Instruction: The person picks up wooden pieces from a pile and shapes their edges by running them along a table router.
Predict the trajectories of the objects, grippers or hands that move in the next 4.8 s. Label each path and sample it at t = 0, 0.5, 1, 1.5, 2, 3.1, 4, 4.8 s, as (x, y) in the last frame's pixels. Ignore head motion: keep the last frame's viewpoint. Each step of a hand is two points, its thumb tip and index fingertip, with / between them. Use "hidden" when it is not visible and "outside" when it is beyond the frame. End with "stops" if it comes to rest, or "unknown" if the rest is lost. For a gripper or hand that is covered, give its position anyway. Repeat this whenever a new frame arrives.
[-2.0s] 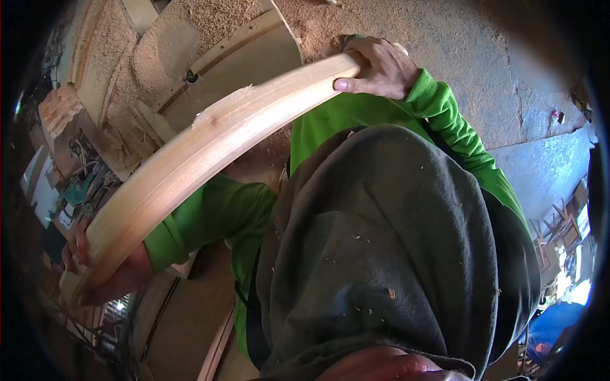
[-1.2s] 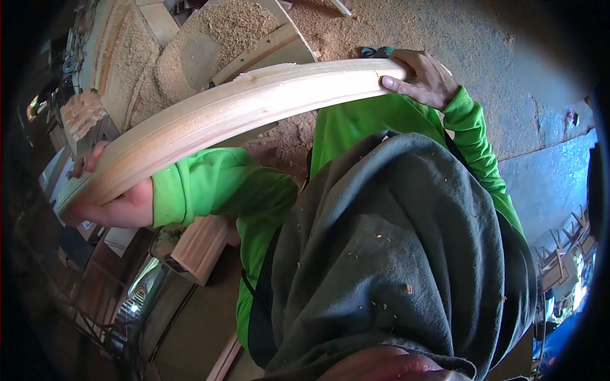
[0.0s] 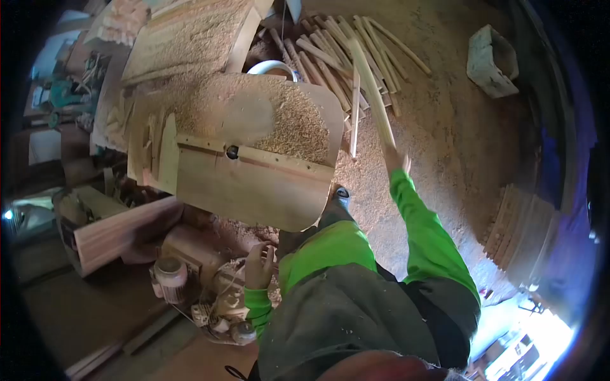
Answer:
curved pale wooden piece: (376, 103) (302, 67) stops
left hand: (272, 247)/(270, 242) (265, 257)/(263, 252) (245, 231)/(246, 224) (245, 242)/(246, 248) (255, 266)/(256, 273) (307, 257)/(308, 259) (369, 210)/(365, 209) (311, 60)/(313, 69)
right hand: (388, 149)/(394, 148) (363, 164)/(367, 162) (356, 246)/(358, 248) (363, 215)/(363, 217) (356, 220)/(356, 220) (394, 292)/(397, 290) (461, 179)/(455, 183) (428, 65)/(426, 66)

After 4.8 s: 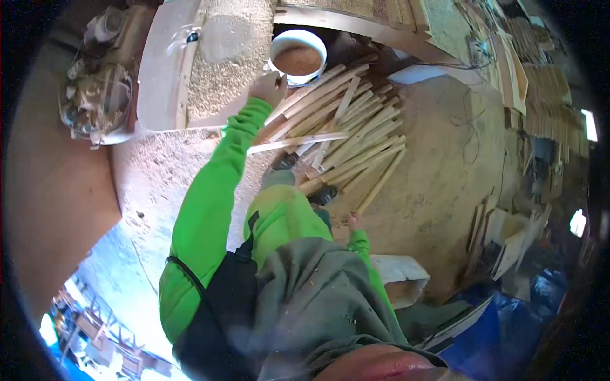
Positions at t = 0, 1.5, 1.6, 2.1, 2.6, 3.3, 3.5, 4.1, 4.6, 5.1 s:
left hand: (286, 79)/(279, 83) (277, 111)/(274, 110) (280, 106)/(276, 106) (279, 103)/(276, 101) (280, 104)/(279, 100) (281, 104)/(278, 102) (281, 104)/(277, 103) (280, 102)/(278, 100) stops
right hand: (345, 211)/(346, 209) (419, 10)/(433, 13) (408, 4)/(424, 6) outside outside outside outside (390, 13)/(401, 19) (392, 11)/(406, 11) (410, 48)/(417, 47)

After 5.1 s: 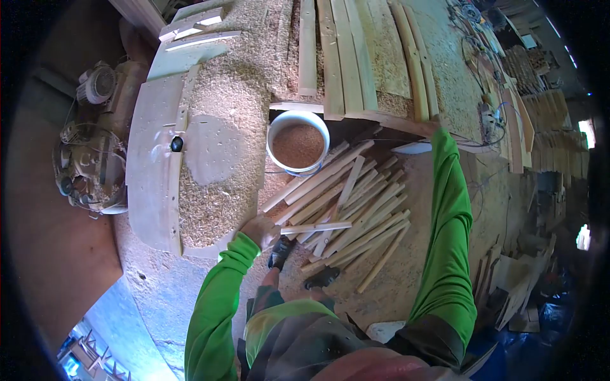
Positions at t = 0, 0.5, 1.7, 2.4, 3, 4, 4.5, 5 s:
curved wooden piece with dark knot: (413, 62) (418, 85) (323, 42) (303, 168) (281, 315) (125, 231) (99, 243) (138, 308)
curved pale wooden piece: (427, 62) (432, 86) (319, 34) (276, 42) hidden hidden hidden hidden
left hand: (279, 235)/(276, 233) (278, 235)/(274, 234) (279, 237)/(276, 236) (277, 218)/(283, 210) (288, 295)/(303, 289) (149, 273)/(155, 270) (143, 257)/(146, 257) (137, 241)/(142, 239)
right hand: (418, 125)/(425, 122) (411, 146)/(431, 143) (311, 109)/(340, 85) (318, 280)/(321, 249) (272, 366)/(296, 365) (167, 299)/(176, 301) (153, 300)/(158, 302) (148, 329)/(155, 335)

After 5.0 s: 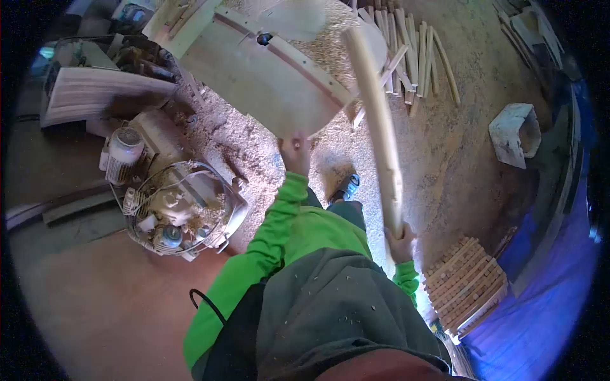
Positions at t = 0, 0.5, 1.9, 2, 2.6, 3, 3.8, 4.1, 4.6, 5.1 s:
curved wooden piece with dark knot: (383, 143) (358, 169) (365, 133) (357, 126) (335, 103) (314, 84) (283, 59) (269, 50) (248, 41) (254, 50)
left hand: (303, 136)/(304, 134) (309, 112)/(293, 112) (299, 76)/(284, 75) (290, 70)/(277, 69) (279, 59)/(261, 59) (262, 50)/(248, 50) (234, 30)/(222, 33) (224, 25)/(214, 27) (213, 22)/(201, 25) (219, 17)/(200, 27)
right hand: (387, 228)/(397, 227) (384, 215)/(396, 210) (416, 206)/(423, 190) (413, 204)/(419, 188) (390, 172)/(393, 157) (376, 156)/(378, 139) (343, 123)/(340, 107) (325, 108)/(323, 92) (298, 84)/(296, 69) (299, 97)/(317, 76)

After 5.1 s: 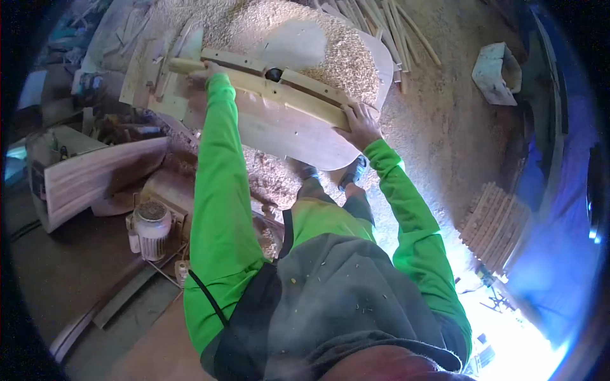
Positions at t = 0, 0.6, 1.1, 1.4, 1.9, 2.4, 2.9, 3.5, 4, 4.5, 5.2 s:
curved wooden piece with dark knot: (267, 90) (370, 134) (372, 129) (363, 123) (341, 110) (315, 98) (302, 94) (280, 85) (263, 79) (263, 82) (258, 92)
left hand: (206, 61)/(188, 78) (298, 101)/(280, 103) (297, 97)/(284, 99) (293, 95)/(280, 96) (271, 87)/(259, 88) (249, 78)/(237, 80) (235, 77)/(224, 77) (212, 69)/(201, 72) (195, 67)/(189, 68) (190, 66)/(181, 68) (155, 75)/(156, 69)
right hand: (336, 130)/(346, 105) (428, 180)/(442, 171) (433, 174)/(433, 161) (427, 169)/(427, 155) (414, 161)/(413, 147) (396, 150)/(395, 136) (383, 144)/(383, 130) (359, 129)/(357, 112) (339, 119)/(337, 102) (329, 114)/(327, 96) (335, 134)/(353, 117)

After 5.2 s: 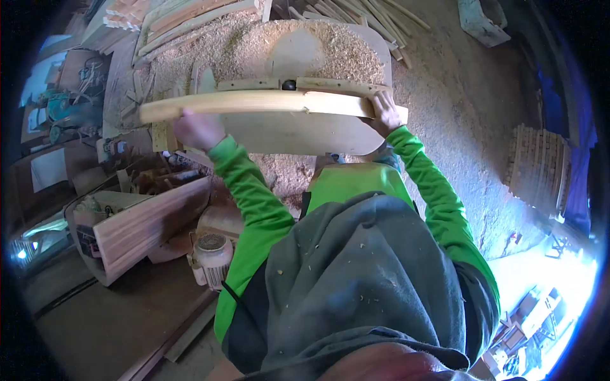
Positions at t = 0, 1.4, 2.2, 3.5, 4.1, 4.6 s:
curved wooden piece with dark knot: (281, 101) (162, 204) (201, 166) (425, 143) (409, 114) (412, 107)
left hand: (186, 112)/(184, 108) (109, 293)/(98, 247) (137, 176)/(134, 165) (479, 184)/(484, 168) (339, 100)/(322, 105) (339, 94)/(321, 102)
right hand: (360, 118)/(368, 97) (415, 229)/(415, 226) (410, 233)/(411, 231) (484, 191)/(493, 180) (465, 143)/(471, 129) (464, 130)/(466, 115)

